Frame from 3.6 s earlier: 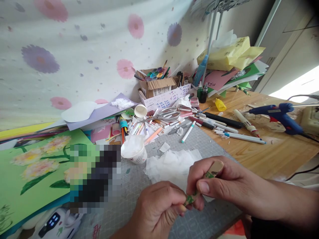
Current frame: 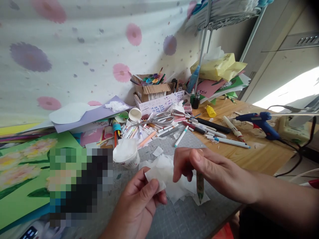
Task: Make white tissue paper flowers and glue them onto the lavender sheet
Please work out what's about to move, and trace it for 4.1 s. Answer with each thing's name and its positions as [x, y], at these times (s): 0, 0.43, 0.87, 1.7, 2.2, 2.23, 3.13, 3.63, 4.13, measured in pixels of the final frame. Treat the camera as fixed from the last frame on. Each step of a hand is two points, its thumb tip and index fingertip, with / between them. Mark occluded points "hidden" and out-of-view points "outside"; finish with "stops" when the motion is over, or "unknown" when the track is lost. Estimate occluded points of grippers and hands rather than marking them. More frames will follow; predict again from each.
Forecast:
wooden craft stick with green print: [200, 182] [189, 169] [192, 178] [188, 174] [189, 175] [189, 175] [191, 179] [191, 176] [185, 181]
single white tissue square: [155, 179] [153, 182] [153, 182] [154, 183] [155, 184] [155, 184] [157, 183] [161, 182] [163, 183]
left hand: [159, 180]/[160, 180] [161, 184]/[160, 191] [161, 184]/[161, 192] [165, 184]/[163, 195] [164, 185]/[162, 195] [164, 185]/[161, 195] [167, 189]/[168, 194] [152, 176]/[152, 187] [163, 188]/[160, 196]
right hand: [189, 151]/[178, 185] [183, 172]/[177, 177] [182, 187]/[183, 189] [178, 185]/[177, 184] [179, 186]/[178, 186] [179, 185]/[178, 186] [180, 187]/[178, 191] [180, 182]/[179, 187] [178, 187]/[175, 193]

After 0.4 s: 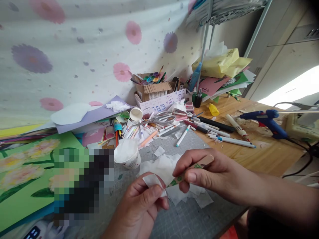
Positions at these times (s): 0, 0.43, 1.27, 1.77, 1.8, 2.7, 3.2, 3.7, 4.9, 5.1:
wooden craft stick with green print: [191, 171] [195, 181] [190, 177] [191, 177] [191, 177] [194, 182] [193, 178] [187, 183] [191, 161] [192, 170]
single white tissue square: [154, 184] [154, 184] [155, 186] [156, 186] [156, 186] [158, 185] [162, 185] [165, 185] [162, 186] [159, 192]
left hand: [162, 186]/[161, 194] [162, 187]/[162, 195] [166, 186]/[165, 198] [166, 187]/[163, 198] [166, 188]/[163, 198] [169, 191]/[169, 197] [153, 178]/[154, 189] [165, 190]/[161, 198] [163, 185]/[161, 190] [166, 189]/[163, 193]
right hand: [185, 175]/[179, 180] [184, 190]/[185, 192] [180, 188]/[179, 188] [181, 189]/[180, 189] [181, 189]/[180, 190] [182, 191]/[180, 195] [182, 185]/[181, 191] [180, 190]/[177, 197] [183, 169]/[183, 170] [184, 182]/[184, 179]

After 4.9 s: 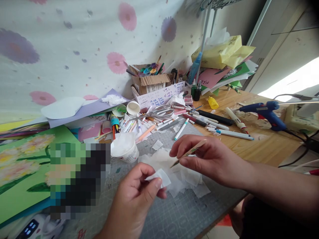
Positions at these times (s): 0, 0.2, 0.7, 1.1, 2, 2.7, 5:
wooden craft stick with green print: [188, 153] [190, 162] [187, 164] [187, 167] [190, 167] [191, 168] [197, 142]
single white tissue square: [159, 178] [156, 184] [158, 184] [158, 182] [162, 189] [163, 191] hidden
left hand: [160, 177]/[158, 182] [163, 181]/[160, 185] [161, 182]/[160, 183] [165, 183]/[163, 189] [161, 183]/[162, 190] [164, 185]/[163, 192] [152, 174]/[151, 155]
right hand: [180, 161]/[180, 162] [181, 174]/[181, 171] [179, 176]/[179, 174] [178, 179]/[177, 178] [180, 180]/[178, 178] [180, 180]/[178, 179] [192, 144]/[190, 146]

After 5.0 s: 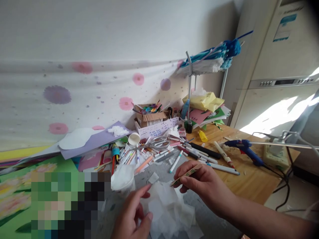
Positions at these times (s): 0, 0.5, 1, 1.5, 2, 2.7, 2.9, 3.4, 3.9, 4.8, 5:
wooden craft stick with green print: [184, 177] [173, 192] [177, 198] [177, 201] [177, 201] [177, 203] [177, 203] stops
single white tissue square: hidden [156, 216] [152, 221] [151, 223] [152, 223] [151, 223] [152, 224] [149, 225] [150, 223] [152, 222] [152, 225]
left hand: [149, 211]/[149, 189] [147, 211]/[156, 199] [153, 216]/[154, 225] [153, 215]/[154, 228] [153, 214]/[154, 226] [155, 215]/[154, 227] [154, 217]/[154, 227] [154, 215]/[155, 223] [154, 215]/[153, 224] [157, 217]/[157, 221] [158, 219]/[155, 223]
right hand: [180, 179]/[180, 180] [167, 199]/[168, 199] [171, 208]/[170, 208] [171, 211]/[169, 211] [170, 211]/[170, 211] [170, 214]/[169, 216] [169, 213]/[168, 216] [171, 214]/[167, 215] [171, 217]/[167, 217] [170, 216]/[168, 219] [171, 214]/[168, 218]

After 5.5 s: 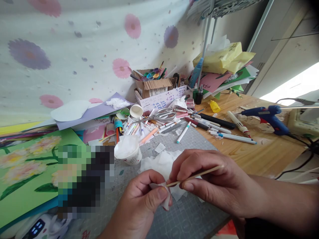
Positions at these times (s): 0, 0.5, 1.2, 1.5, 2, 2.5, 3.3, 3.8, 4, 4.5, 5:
wooden craft stick with green print: [195, 176] [196, 177] [195, 181] [193, 186] [206, 151] [205, 150] [209, 145] [212, 146] stops
single white tissue square: [161, 193] [163, 194] [166, 193] [167, 194] [166, 176] [169, 172] hidden hidden hidden hidden hidden
paper cup filled with white tissue: [128, 150] [128, 150] [128, 150] [128, 150] [128, 150] [128, 150] [128, 150] [128, 150] [128, 150] [121, 149] [116, 142]
pile of white tissue squares: [163, 164] [163, 164] [163, 164] [163, 164] [163, 164] [163, 164] [163, 164] [176, 184] [173, 184] [163, 176] [167, 174]
left hand: [169, 188]/[165, 190] [170, 189]/[165, 190] [158, 183]/[158, 197] [162, 185]/[160, 197] [156, 175]/[156, 184] [158, 171]/[161, 170] [165, 181]/[161, 157] [169, 183]/[166, 159] [168, 178]/[163, 153] [126, 156]/[113, 143] [125, 144]/[113, 134]
right hand: [185, 188]/[182, 190] [185, 189]/[183, 193] [183, 190]/[182, 199] [182, 193]/[179, 203] [197, 155]/[197, 155] [197, 156]/[194, 157] [213, 142]/[207, 143] [185, 209]/[176, 160] [172, 217]/[160, 159] [164, 195]/[152, 155] [160, 186]/[156, 163]

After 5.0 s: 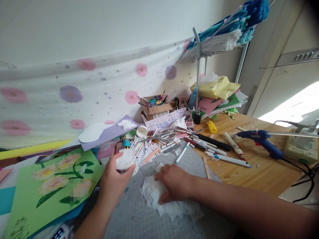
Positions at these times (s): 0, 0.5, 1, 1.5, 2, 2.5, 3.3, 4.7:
paper cup filled with white tissue: [126, 161] [140, 147] stops
pile of white tissue squares: [164, 193] [166, 193] [164, 195] [161, 160] [161, 153] stops
left hand: [132, 163]/[123, 154] [144, 152]/[138, 143] [124, 161]/[124, 158] [134, 171]/[138, 170] [150, 183]/[153, 181] [156, 187]/[158, 185] [156, 192]/[158, 189] [157, 193]/[159, 191]
right hand: [159, 205]/[157, 182] [160, 203]/[157, 183] [163, 198]/[161, 191] [160, 154]/[160, 151] [190, 196]/[173, 181] [200, 216]/[191, 209] [189, 185]/[182, 173] [186, 180]/[178, 180]

